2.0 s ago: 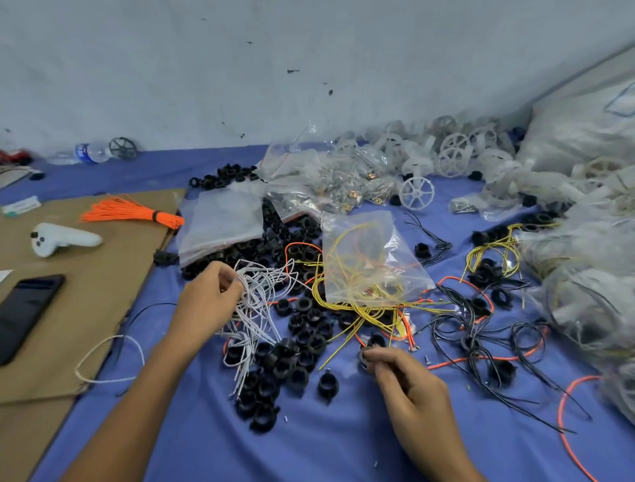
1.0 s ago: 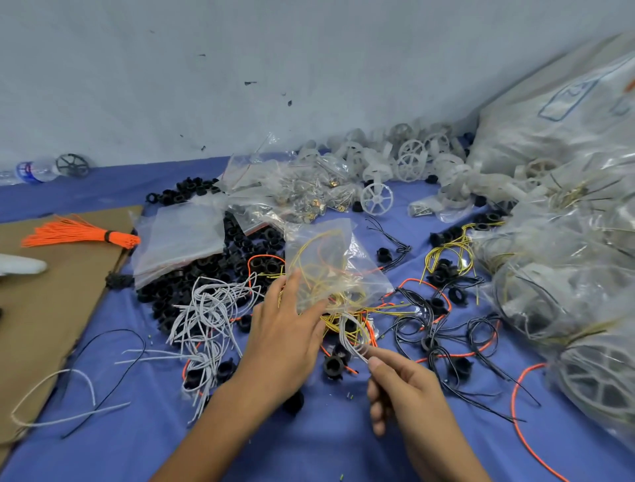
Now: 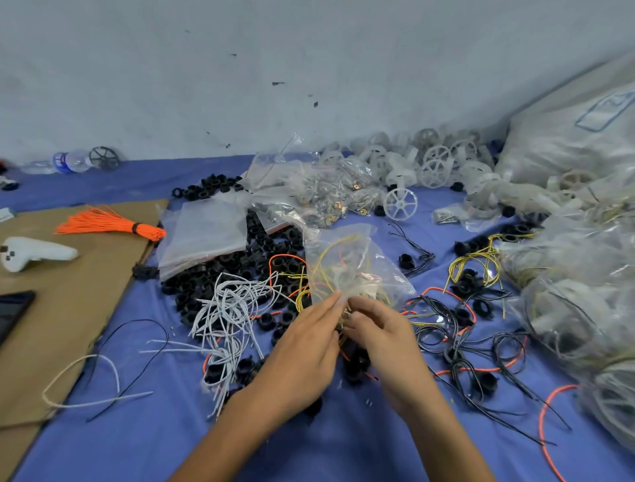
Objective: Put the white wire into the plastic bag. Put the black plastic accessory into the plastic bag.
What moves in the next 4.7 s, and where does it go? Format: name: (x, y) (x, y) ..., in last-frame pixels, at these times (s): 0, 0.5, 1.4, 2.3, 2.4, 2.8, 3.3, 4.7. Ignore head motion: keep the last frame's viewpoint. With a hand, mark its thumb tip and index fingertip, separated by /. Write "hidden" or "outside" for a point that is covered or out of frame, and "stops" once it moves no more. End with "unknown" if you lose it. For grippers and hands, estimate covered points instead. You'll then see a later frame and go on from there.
coil of black wire: (437, 320) (441, 324) (523, 271) (360, 253) (347, 252) hidden hidden hidden
left hand: (335, 329)/(345, 291) (343, 329)/(351, 290) (354, 329)/(356, 284) (345, 342)/(353, 292) (342, 340)/(349, 288) (348, 330)/(355, 291) (339, 334)/(348, 298) (338, 338)/(346, 295)
right hand: (354, 320)/(340, 306) (448, 332)/(449, 314) (536, 262)/(537, 254) unknown

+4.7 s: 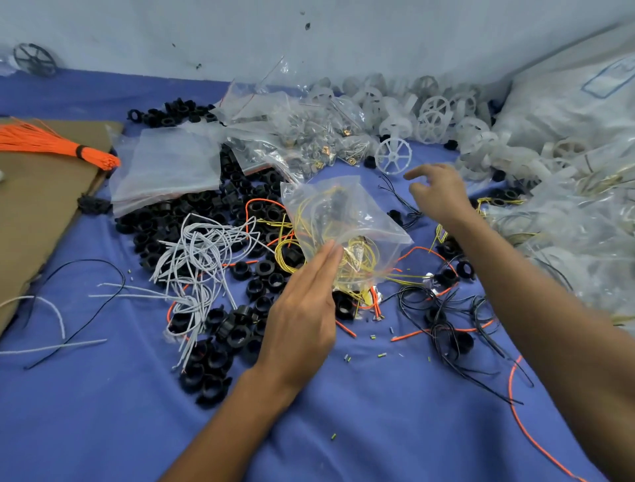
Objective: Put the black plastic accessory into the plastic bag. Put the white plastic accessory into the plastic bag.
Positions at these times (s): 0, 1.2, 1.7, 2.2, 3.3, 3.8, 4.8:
clear zip bag: (344, 229) (338, 224) (337, 214) hidden hidden (338, 221) (341, 222)
white plastic spoked wheel: (393, 155) (356, 255) (327, 200) hidden hidden (331, 207) (324, 202)
white plastic spoked wheel: hidden hidden hidden hidden hidden (364, 274) (340, 235)
left hand: (321, 290)/(334, 246) (316, 297)/(332, 242) (312, 296)/(326, 236) unknown
right hand: (419, 186)/(408, 178) (367, 275)/(350, 251) (332, 224)/(327, 237) unknown

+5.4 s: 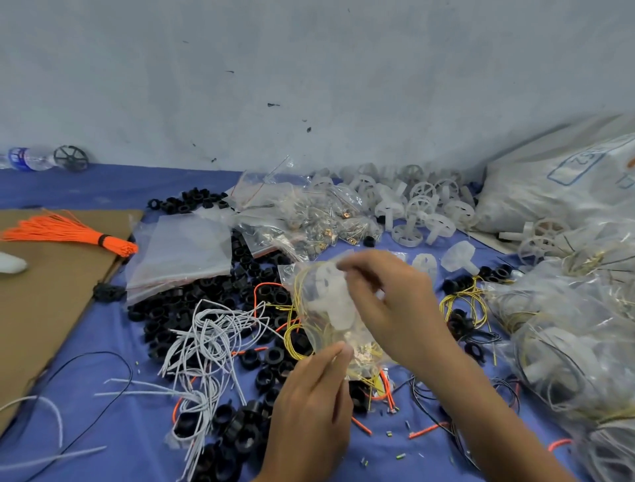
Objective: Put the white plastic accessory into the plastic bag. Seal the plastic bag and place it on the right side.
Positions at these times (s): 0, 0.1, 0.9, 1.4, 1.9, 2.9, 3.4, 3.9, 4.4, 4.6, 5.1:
clear zip bag: (332, 316) (336, 320) (343, 313) (342, 309) (343, 312) (339, 302) (344, 308) (363, 271) (392, 399) (370, 395) (367, 395)
small clear packet of parts: hidden hidden (313, 210) (433, 191) (447, 344) (362, 318) hidden hidden hidden hidden hidden
left hand: (344, 383)/(350, 349) (345, 388)/(350, 351) (351, 390)/(357, 351) (347, 388)/(349, 341) (345, 390)/(346, 339) (337, 385)/(344, 332) (339, 395)/(359, 366) (314, 290)/(315, 282) (315, 336)/(318, 342) (314, 361)/(306, 353) (279, 360)/(253, 332)
right hand: (350, 271)/(338, 267) (306, 252)/(299, 251) (323, 220)/(333, 234) (446, 180)/(436, 166) (437, 368)/(446, 368) (365, 316)/(355, 310) (371, 359)/(372, 338) (422, 248)/(403, 229) (473, 312)/(471, 323) (442, 320)/(439, 334) (414, 303)/(401, 280)

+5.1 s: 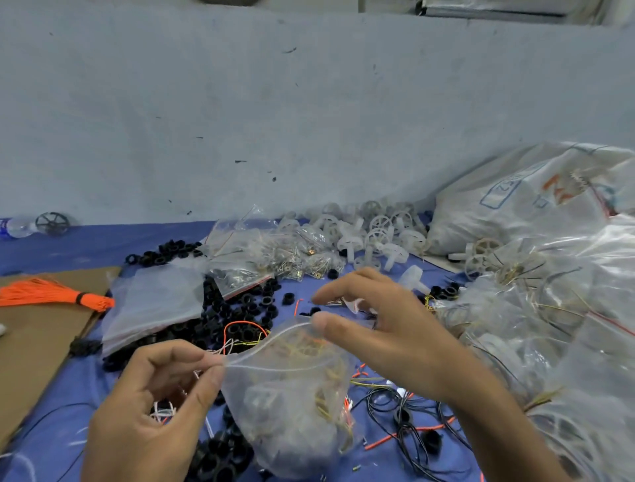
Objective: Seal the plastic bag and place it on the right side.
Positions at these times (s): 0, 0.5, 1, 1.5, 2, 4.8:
clear zip bag: (290, 398) (291, 424) (286, 419) (283, 420) (283, 422) hidden
left hand: (223, 379)/(201, 358) (233, 379)/(202, 369) (242, 380)/(211, 365) (243, 385)/(228, 353) (254, 381)/(247, 365) unknown
right hand: (316, 320)/(313, 304) (241, 368)/(243, 365) (253, 360)/(257, 359) (255, 364)/(261, 367) (267, 359)/(275, 362) unknown

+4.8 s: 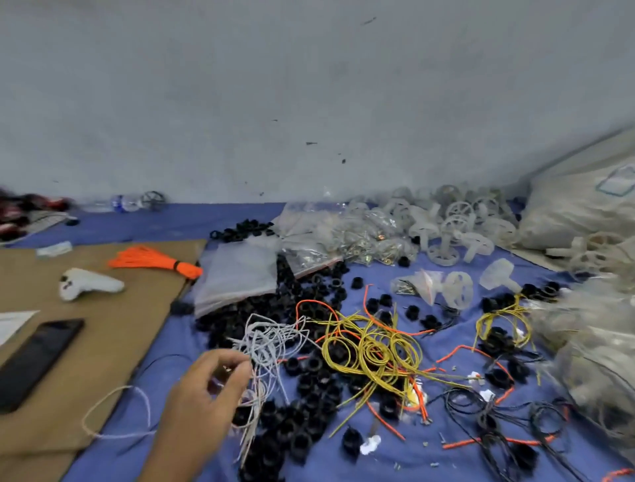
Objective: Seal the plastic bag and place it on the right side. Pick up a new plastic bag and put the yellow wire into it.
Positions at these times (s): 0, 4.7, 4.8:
clear zip bag: (236, 273) (320, 333) (314, 327)

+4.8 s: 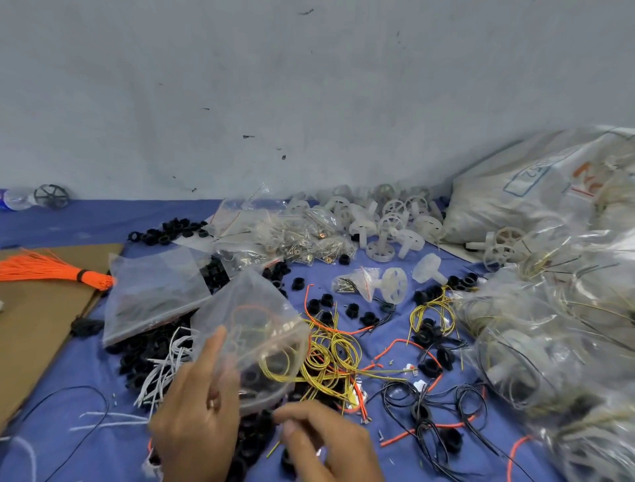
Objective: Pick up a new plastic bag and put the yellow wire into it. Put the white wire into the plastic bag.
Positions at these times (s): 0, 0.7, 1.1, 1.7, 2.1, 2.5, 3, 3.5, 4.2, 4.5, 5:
clear zip bag: (250, 338) (260, 329) (259, 330) (261, 326) (270, 326) (289, 328) (290, 337) (291, 347) (294, 355) stops
coil of yellow wire: (332, 353) (347, 336) (424, 316) (418, 324) (300, 388) (278, 353) (278, 348) (277, 343) (283, 347) stops
small bunch of white wires: hidden hidden hidden hidden (175, 367) (175, 367) (175, 367) (175, 367) (190, 351) (169, 318) (142, 331)
left hand: (227, 362)/(213, 329) (267, 381)/(252, 346) (268, 386)/(254, 344) (271, 385)/(260, 359) (281, 386)/(284, 370) (284, 388)/(294, 373) unknown
right hand: (278, 437)/(263, 418) (373, 332)/(363, 317) (447, 320)/(444, 307) (433, 308)/(429, 298) (314, 390)/(294, 371) (282, 378)/(275, 345) unknown

